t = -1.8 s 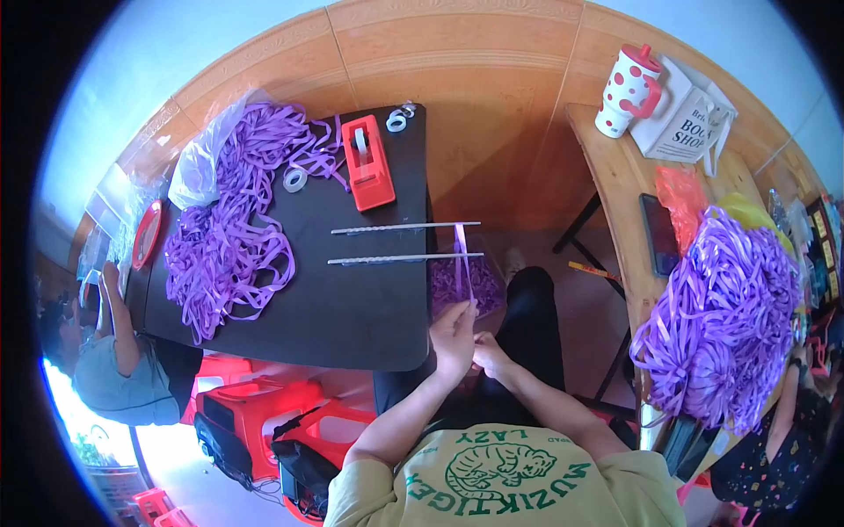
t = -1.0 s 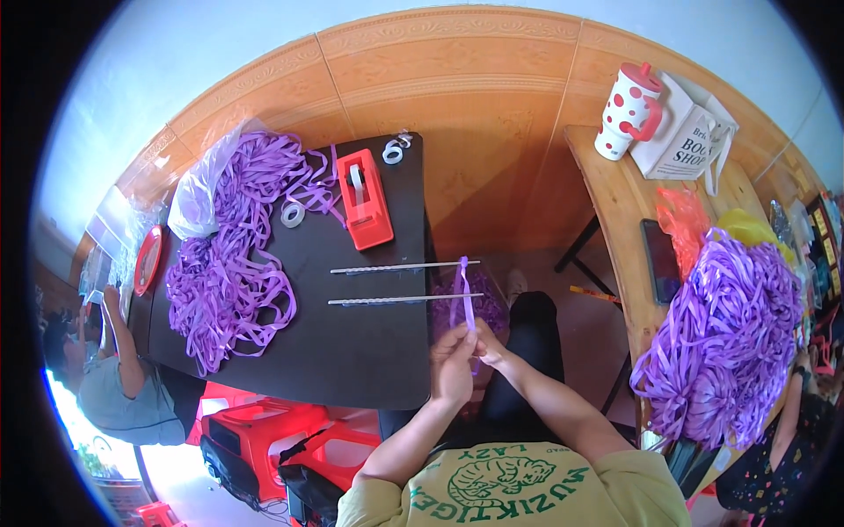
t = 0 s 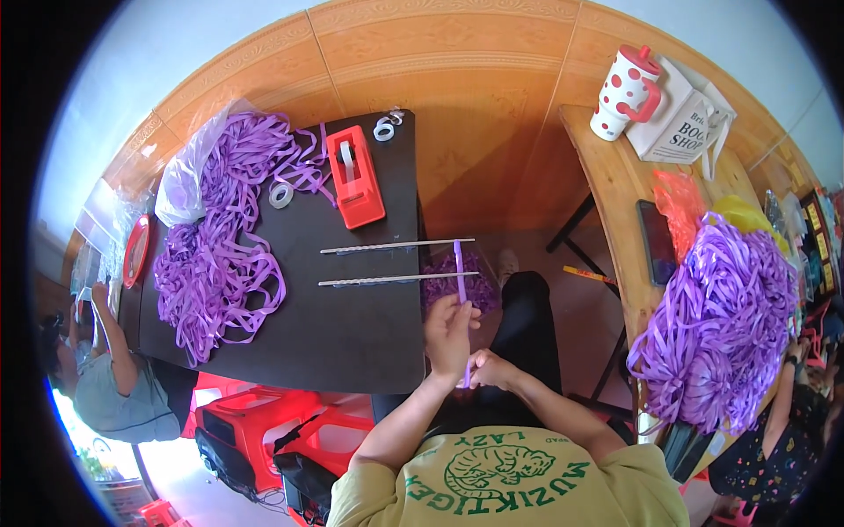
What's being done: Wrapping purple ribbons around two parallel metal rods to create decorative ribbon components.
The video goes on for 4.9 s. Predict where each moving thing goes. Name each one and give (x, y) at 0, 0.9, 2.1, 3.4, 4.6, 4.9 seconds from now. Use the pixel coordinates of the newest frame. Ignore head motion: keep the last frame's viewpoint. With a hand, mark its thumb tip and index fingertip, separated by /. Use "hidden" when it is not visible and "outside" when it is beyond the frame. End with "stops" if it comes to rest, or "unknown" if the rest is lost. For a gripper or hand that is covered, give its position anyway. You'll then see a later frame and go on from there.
purple ribbon strip: (462, 287) (466, 316) (466, 293) (451, 217) (457, 260) (449, 263)
left hand: (467, 306)/(459, 293) (465, 293)/(464, 293) (469, 314)/(476, 312) (478, 363)/(487, 327) (457, 252)/(463, 246) (453, 254)/(459, 249)
right hand: (461, 384)/(461, 380) (469, 398)/(464, 392) (491, 295)/(483, 283) (459, 213)/(453, 219) (482, 302)/(484, 291) (462, 301)/(469, 281)

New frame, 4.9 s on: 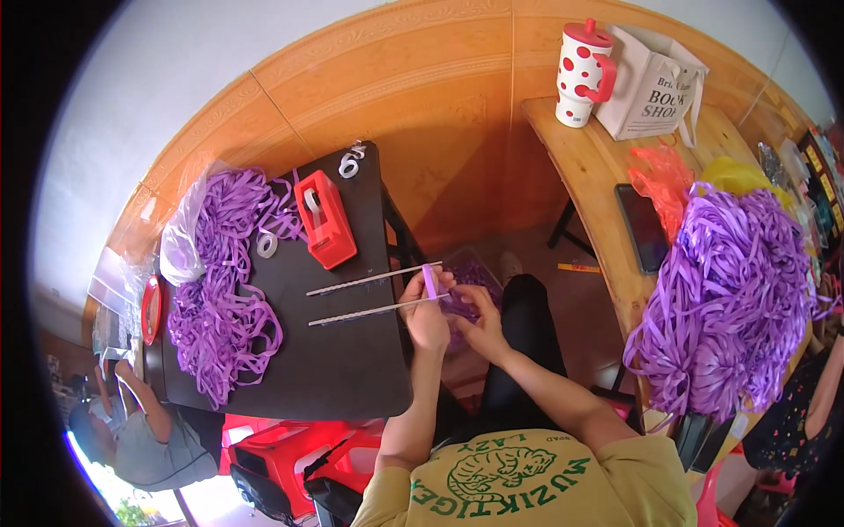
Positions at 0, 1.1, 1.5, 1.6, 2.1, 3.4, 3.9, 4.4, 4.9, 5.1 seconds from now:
purple ribbon strip: (431, 283) (443, 299) (446, 301) (447, 301) (448, 309) (439, 261) (432, 253) (442, 281) stops
left hand: (430, 275)/(436, 268) (444, 310)/(450, 302) (449, 325)/(459, 322) (450, 328)/(461, 327) (461, 367)/(472, 366) (444, 295)/(440, 281) (444, 292)/(436, 277) (437, 273)/(438, 264) (437, 289)/(442, 282) (438, 290)/(443, 283)
right hand: (452, 317)/(456, 296) (462, 366)/(459, 350) (487, 330)/(480, 315) (475, 321)/(463, 308) (458, 335)/(446, 333) (424, 247)/(436, 253) (418, 239)/(424, 243) (444, 270)/(437, 271) (448, 311)/(442, 295) (446, 311)/(442, 307)

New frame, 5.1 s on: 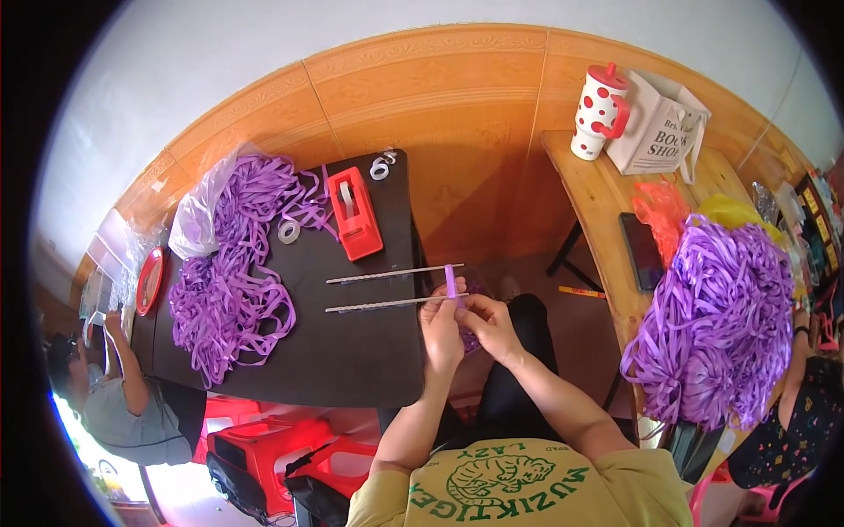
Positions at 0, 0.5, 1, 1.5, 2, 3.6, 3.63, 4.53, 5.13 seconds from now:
purple ribbon strip: (451, 283) (453, 286) (453, 288) (453, 289) (458, 302) (451, 286) stops
left hand: (452, 294)/(458, 287) (451, 307)/(457, 292) (427, 296)/(461, 294) (434, 296)/(461, 294) (451, 298)/(469, 290) (434, 295)/(457, 295) (433, 294)/(457, 296) (438, 279)/(451, 293) (444, 280)/(447, 297)
right hand: (458, 314)/(454, 310) (459, 314)/(454, 318) (457, 311)/(453, 318) (447, 228)/(443, 230) (363, 215)/(367, 223) (458, 271)/(463, 278) (459, 273)/(465, 279) (456, 278)/(467, 284) (461, 271)/(475, 280)

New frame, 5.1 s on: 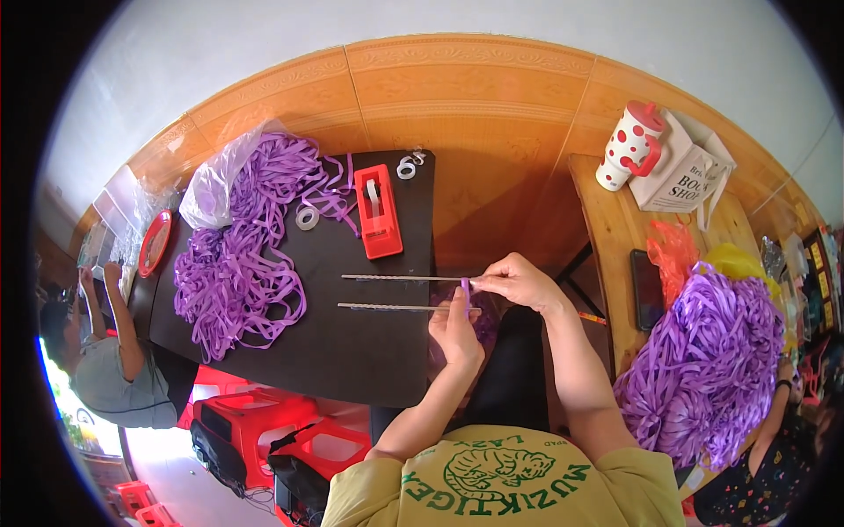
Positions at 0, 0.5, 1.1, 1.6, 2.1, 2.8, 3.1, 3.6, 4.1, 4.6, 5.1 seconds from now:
left hand: (459, 290)/(459, 306) (459, 289)/(461, 305) (457, 292)/(464, 304) (466, 302)/(469, 302) (471, 300)/(471, 298) (473, 299)/(473, 296) (475, 298)/(475, 299) (473, 299)/(474, 298) (472, 300)/(476, 300) (468, 304)/(473, 304) (467, 303)/(473, 307)
right hand: (477, 284)/(488, 294) (483, 286)/(480, 293) (458, 293)/(453, 297) (462, 294)/(455, 296) (488, 273)/(478, 273) (465, 279)/(454, 282) (468, 294)/(463, 295) (466, 294)/(466, 293) (469, 293)/(469, 292) (481, 295)/(479, 293) (464, 293)/(455, 281)

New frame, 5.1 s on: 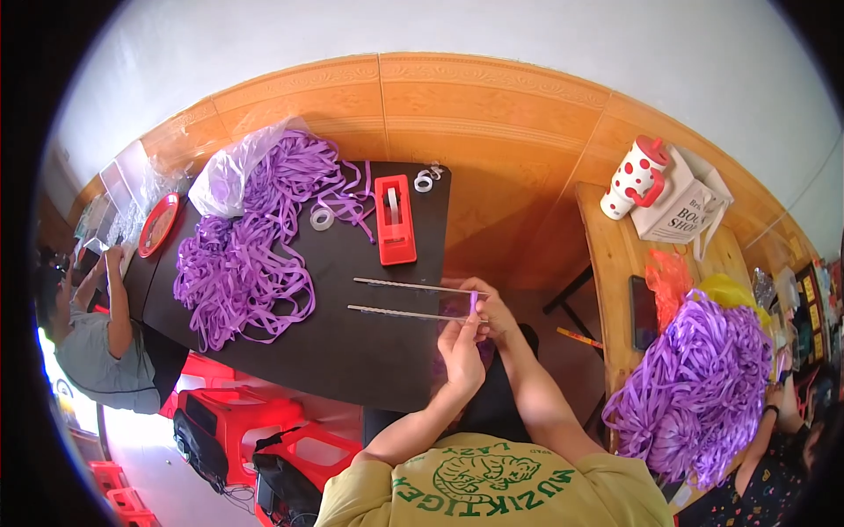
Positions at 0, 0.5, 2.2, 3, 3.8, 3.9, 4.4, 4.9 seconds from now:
purple ribbon strip: (473, 304) (475, 315) (541, 295) hidden hidden hidden hidden hidden
purple ribbon strip: hidden hidden hidden hidden (231, 253) (215, 238) (386, 297) (455, 343)
loose purple ribbon strand: hidden hidden hidden hidden (245, 293) (245, 293) (347, 338) (323, 305)
left hand: (474, 316)/(479, 320) (494, 340)/(496, 334) (445, 414)/(448, 415) (329, 361)/(330, 356) (222, 200)/(235, 204) (206, 181)/(220, 184) (394, 270)/(414, 268) (309, 313)/(303, 298)
right hand: (471, 306)/(462, 294) (490, 293)/(483, 285) (544, 290)/(551, 280) (509, 344)/(507, 341) (473, 324)/(470, 321) (462, 320)/(457, 316) (398, 280)/(380, 263) (502, 321)/(500, 311)

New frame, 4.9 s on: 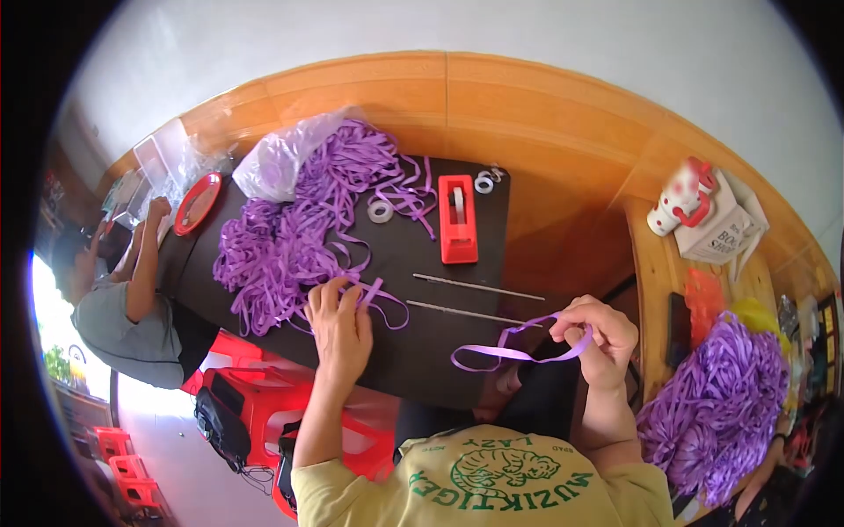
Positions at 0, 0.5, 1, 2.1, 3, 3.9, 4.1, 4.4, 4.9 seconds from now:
purple ribbon strip: (521, 348) (569, 362) (557, 326) (553, 339) (525, 315) (509, 345) stops
left hand: (365, 308)/(358, 293) (546, 413)/(538, 417) (548, 378)/(547, 366) (545, 354)/(552, 353) (523, 329)/(525, 325) (517, 348)/(520, 340) (514, 364)/(516, 353) (503, 389)/(507, 385) (501, 383)/(504, 389)
right hand: (565, 329)/(565, 320) (590, 312)/(592, 306) (552, 349)/(556, 342) (561, 326)/(563, 317) (518, 314)/(516, 304) (480, 414)/(480, 420) (481, 419)/(475, 421) (490, 425)/(481, 432) (514, 402)/(508, 398)

